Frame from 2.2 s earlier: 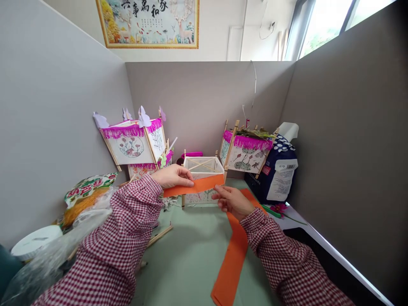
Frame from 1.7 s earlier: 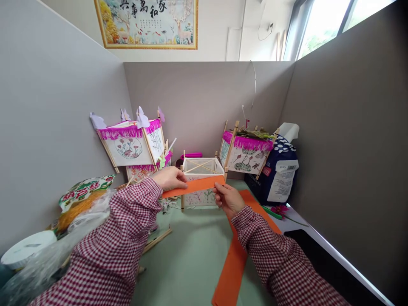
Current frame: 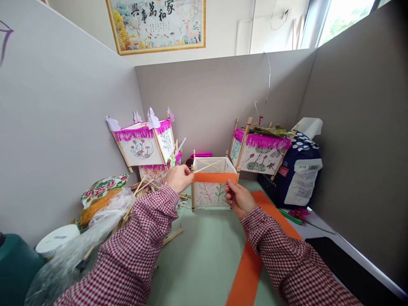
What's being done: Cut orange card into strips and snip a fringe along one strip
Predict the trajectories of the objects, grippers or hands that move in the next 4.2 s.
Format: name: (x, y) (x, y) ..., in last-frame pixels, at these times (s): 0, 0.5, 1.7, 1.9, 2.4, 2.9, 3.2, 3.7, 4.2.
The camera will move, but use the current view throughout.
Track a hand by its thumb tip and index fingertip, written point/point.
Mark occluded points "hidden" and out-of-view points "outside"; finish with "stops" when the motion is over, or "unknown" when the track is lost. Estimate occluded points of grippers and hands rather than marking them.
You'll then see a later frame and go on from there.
short orange card strip: (213, 178) (212, 180) (224, 301) (228, 297) (234, 284) (237, 274) (239, 282) (239, 287) (235, 282)
left hand: (193, 175)/(190, 177) (192, 177)/(191, 177) (230, 279)/(231, 283) (236, 282)/(235, 282) (234, 276)/(233, 270) (240, 281)/(232, 280) (250, 295)/(240, 286) (242, 285)/(245, 288) (241, 282)/(240, 286)
right hand: (228, 180)/(230, 186) (228, 184)/(229, 188) (241, 298)/(232, 277) (243, 293)/(233, 280) (253, 285)/(244, 275) (263, 276)/(250, 263) (265, 272)/(252, 261) (266, 270)/(252, 261) (259, 272)/(251, 266)

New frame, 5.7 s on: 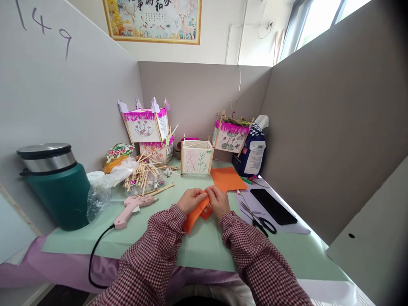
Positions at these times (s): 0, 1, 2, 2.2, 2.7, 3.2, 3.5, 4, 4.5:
black-handled scissors: (256, 219) (257, 233) (224, 208) stops
left hand: (209, 194)/(205, 199) (200, 186)/(200, 192) (200, 186)/(202, 193) (201, 186)/(202, 193) (204, 190)/(205, 198) (201, 186)/(204, 194) (203, 189)/(205, 196) (208, 195)/(210, 201) (208, 193)/(209, 200)
right hand: (208, 189)/(206, 194) (263, 238)/(261, 234) (232, 206)/(215, 207) (231, 206)/(216, 208) (231, 206)/(215, 209) (233, 206)/(217, 208) (233, 206)/(217, 209) (233, 205)/(220, 209) (229, 206)/(217, 209)

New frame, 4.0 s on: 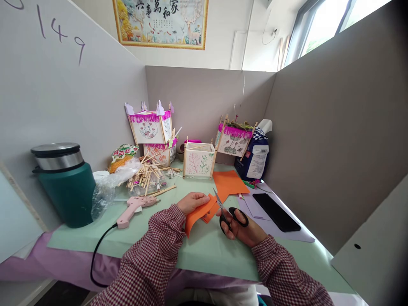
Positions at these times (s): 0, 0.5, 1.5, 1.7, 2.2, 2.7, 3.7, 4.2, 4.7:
short orange card strip: (197, 212) (197, 213) (195, 217) (195, 217) (195, 217) (198, 213) (196, 210) (195, 214) (209, 189)
black-handled scissors: (226, 213) (224, 213) (226, 214) (226, 213) (226, 215) (236, 204) (246, 217) stops
left hand: (210, 198)/(211, 204) (210, 196)/(210, 203) (211, 200)/(211, 203) (211, 200)/(211, 203) (212, 201)/(211, 205) (208, 194)/(210, 198) (206, 191)/(206, 196) (210, 199)/(209, 201) (198, 184)/(194, 189)
right hand: (235, 209)/(221, 213) (231, 210)/(218, 212) (234, 212)/(218, 215) (233, 211)/(220, 216) (230, 213)/(219, 217) (236, 210)/(235, 200) (213, 190)/(212, 196) (208, 190)/(207, 195) (229, 185)/(228, 187)

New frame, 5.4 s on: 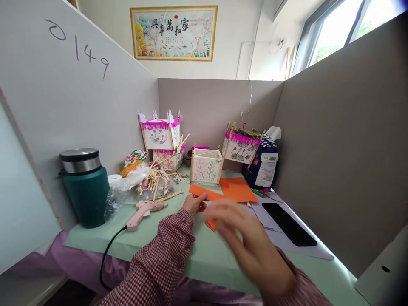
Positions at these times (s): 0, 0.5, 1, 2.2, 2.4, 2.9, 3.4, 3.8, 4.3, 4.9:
short orange card strip: (205, 193) (206, 194) (206, 194) (214, 202) (215, 204) (218, 208) (214, 201) (208, 224) (230, 198) (228, 194)
left hand: (207, 193)/(206, 197) (208, 193)/(206, 197) (207, 193)/(205, 198) (216, 201)/(215, 203) (217, 203)/(215, 204) (220, 206)/(216, 207) (214, 196)/(216, 202) (220, 210)/(216, 211) (200, 192)/(201, 193) (204, 197)/(207, 188)

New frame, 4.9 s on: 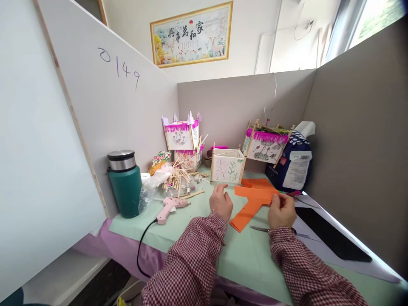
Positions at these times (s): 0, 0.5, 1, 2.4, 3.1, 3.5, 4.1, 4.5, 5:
short orange card strip: (254, 194) (237, 204) (233, 195) stops
black-handled scissors: (264, 229) (264, 229) (264, 229) (256, 211) stops
left hand: (229, 196)/(231, 187) (242, 200)/(242, 202) (235, 193)/(234, 195) (239, 192)/(236, 195) (241, 194)/(240, 197) stops
right hand: (272, 195)/(275, 195) (244, 203)/(244, 203) (239, 208)/(242, 211) (254, 216)/(250, 201) (252, 220)/(248, 204) stops

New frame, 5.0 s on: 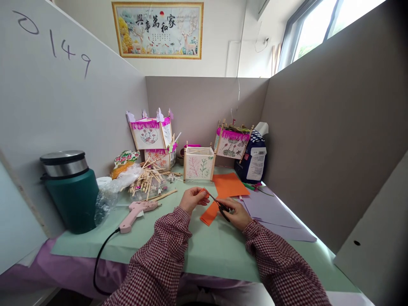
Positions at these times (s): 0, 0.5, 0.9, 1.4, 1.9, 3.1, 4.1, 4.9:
left hand: (209, 192)/(207, 194) (207, 191)/(206, 193) (208, 191)/(206, 193) (207, 191)/(205, 193) (206, 190)/(204, 191) stops

